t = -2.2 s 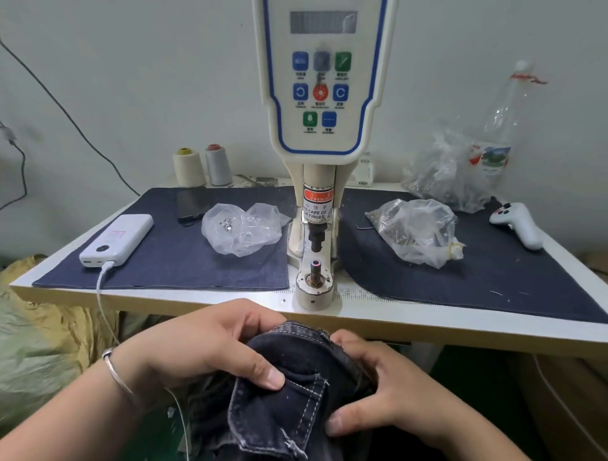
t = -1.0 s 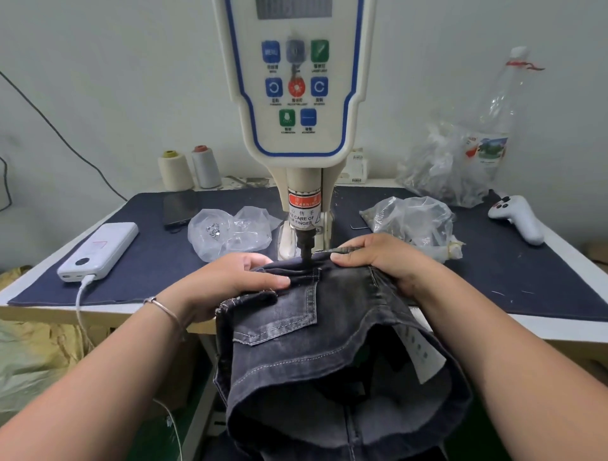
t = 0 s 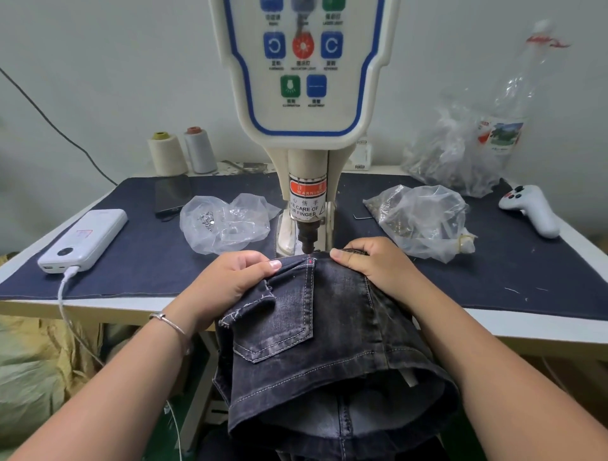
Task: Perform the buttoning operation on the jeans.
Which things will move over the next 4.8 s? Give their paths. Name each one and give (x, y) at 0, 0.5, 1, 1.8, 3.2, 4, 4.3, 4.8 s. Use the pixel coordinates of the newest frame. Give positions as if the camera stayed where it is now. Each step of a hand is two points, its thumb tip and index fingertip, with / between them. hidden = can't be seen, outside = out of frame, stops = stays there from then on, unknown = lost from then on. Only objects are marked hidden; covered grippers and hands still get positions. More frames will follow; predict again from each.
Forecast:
left hand: (280, 262)/(280, 280) (282, 244)/(275, 261) (285, 247)/(266, 272) (280, 260)/(277, 280) (261, 260)/(259, 271) stops
right hand: (328, 251)/(336, 268) (345, 280)/(347, 257) (349, 275)/(331, 265) (330, 251)/(344, 270) (349, 247)/(355, 265) (352, 243)/(363, 264) stops

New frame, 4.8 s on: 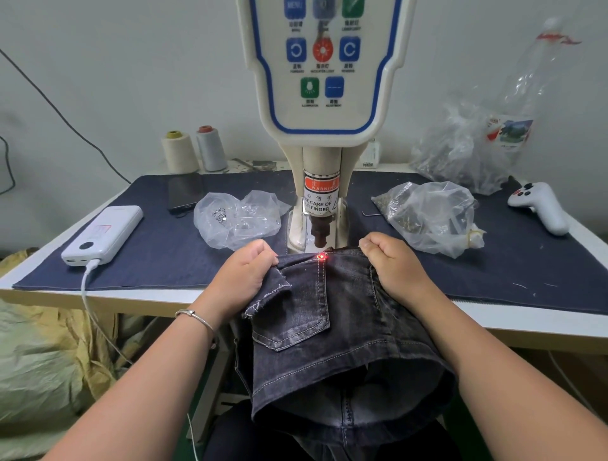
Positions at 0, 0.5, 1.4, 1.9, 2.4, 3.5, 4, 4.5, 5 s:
dark gray denim shorts: (342, 342) (343, 347) (341, 344) (342, 343) (340, 344) (350, 386) outside outside hidden
left hand: (272, 253)/(269, 265) (275, 252)/(273, 264) (274, 249)/(276, 262) (274, 249)/(276, 263) (273, 251)/(276, 264) (284, 272)/(285, 289) (285, 420)/(322, 385) (213, 386)/(270, 358) (384, 378)/(390, 358)
right hand: (361, 239)/(373, 259) (362, 238)/(374, 258) (357, 236)/(362, 256) (357, 236)/(363, 258) (358, 235)/(361, 257) (380, 245)/(388, 273) (418, 319)/(404, 343) outside/(375, 363) (372, 399)/(338, 326)

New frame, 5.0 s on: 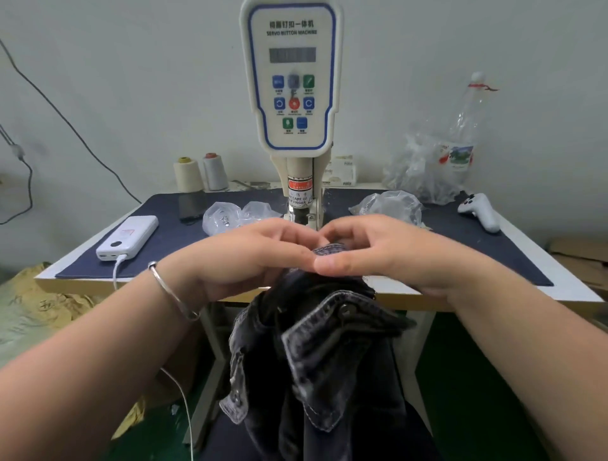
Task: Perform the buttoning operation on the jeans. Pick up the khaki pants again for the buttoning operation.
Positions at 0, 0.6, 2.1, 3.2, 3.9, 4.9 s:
dark gray denim shorts: (318, 356) (400, 330) hidden outside hidden hidden
left hand: (324, 270)/(335, 274) (250, 264)/(261, 305) outside (521, 387)/(524, 398) outside outside
right hand: (314, 270)/(304, 254) (511, 166)/(519, 172) unknown

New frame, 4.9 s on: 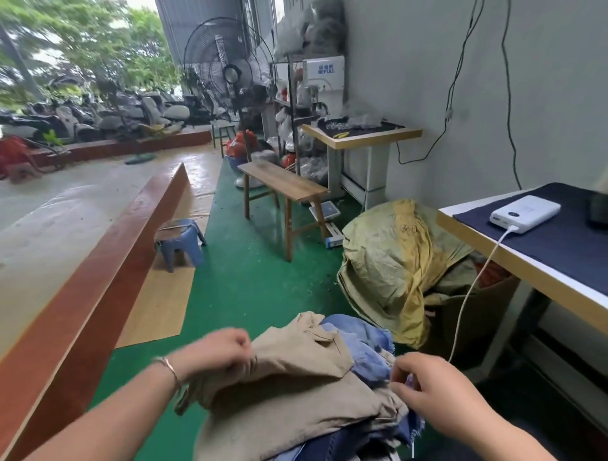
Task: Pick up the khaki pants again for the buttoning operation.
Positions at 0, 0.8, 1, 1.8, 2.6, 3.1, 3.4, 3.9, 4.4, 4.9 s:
khaki shorts: (285, 359) (357, 311) (420, 294) outside outside outside hidden hidden outside outside
left hand: (241, 361)/(246, 361) (349, 309)/(348, 298) (413, 233)/(419, 234) outside outside outside outside outside outside outside
right hand: (388, 381)/(394, 386) (401, 255)/(386, 258) (474, 237)/(481, 203) unknown

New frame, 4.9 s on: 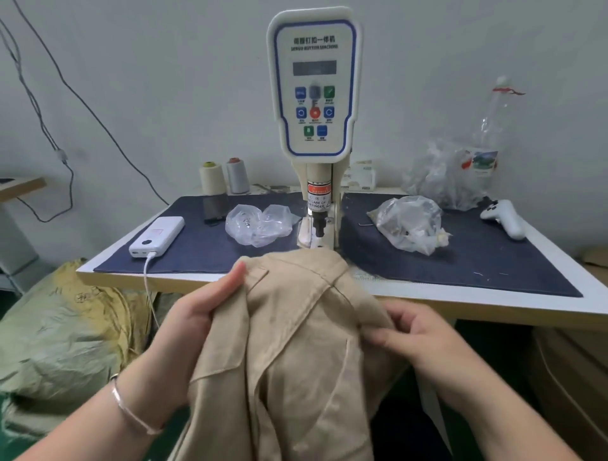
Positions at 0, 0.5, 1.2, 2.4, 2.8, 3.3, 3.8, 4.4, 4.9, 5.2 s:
khaki shorts: (290, 356) (388, 373) (358, 332) (255, 307) (243, 294) (256, 295) (255, 295) (254, 301) stops
left hand: (254, 273)/(286, 284) (324, 327)/(318, 246) (313, 217)/(298, 226) (249, 228)/(258, 235) (272, 233)/(251, 242) (272, 241)/(272, 248) (271, 240)/(261, 253) (270, 239)/(255, 255) (269, 239)/(256, 255) (269, 239)/(251, 253)
right hand: (360, 337)/(348, 323) (313, 294)/(306, 278) (349, 307)/(348, 288) (385, 247)/(384, 251) (417, 232)/(406, 237) (405, 239)/(418, 233) (416, 233)/(407, 237) (399, 225)/(396, 226) (367, 251)/(365, 247) (365, 247)/(364, 243)

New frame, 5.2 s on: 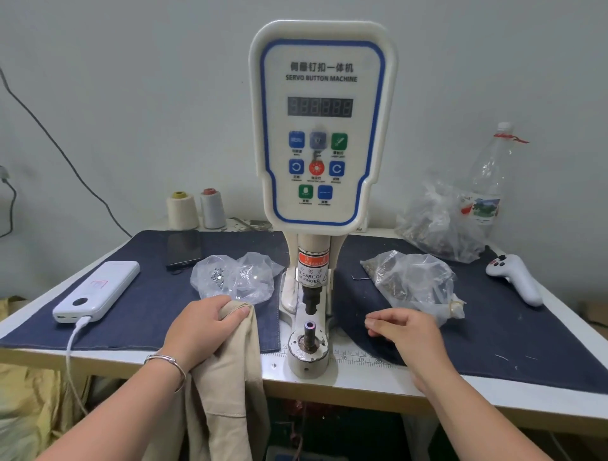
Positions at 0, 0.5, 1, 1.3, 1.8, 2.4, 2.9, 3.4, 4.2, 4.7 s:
khaki shorts: (219, 390) (214, 403) (214, 403) (214, 405) (214, 405) (213, 402) (215, 401) (216, 401) (213, 404) (210, 404)
small metal rivet: hidden (325, 322) (312, 324) (307, 316) hidden hidden (314, 321) (324, 320) (377, 325) (375, 324)
right hand: (366, 320)/(365, 317) (326, 322)/(327, 316) (313, 323)/(318, 316) (310, 319)/(316, 310) (368, 315)/(374, 311) (307, 320)/(295, 315) (318, 326)/(309, 319) (325, 321)/(322, 319) (381, 327)/(377, 321) (379, 327)/(376, 322)

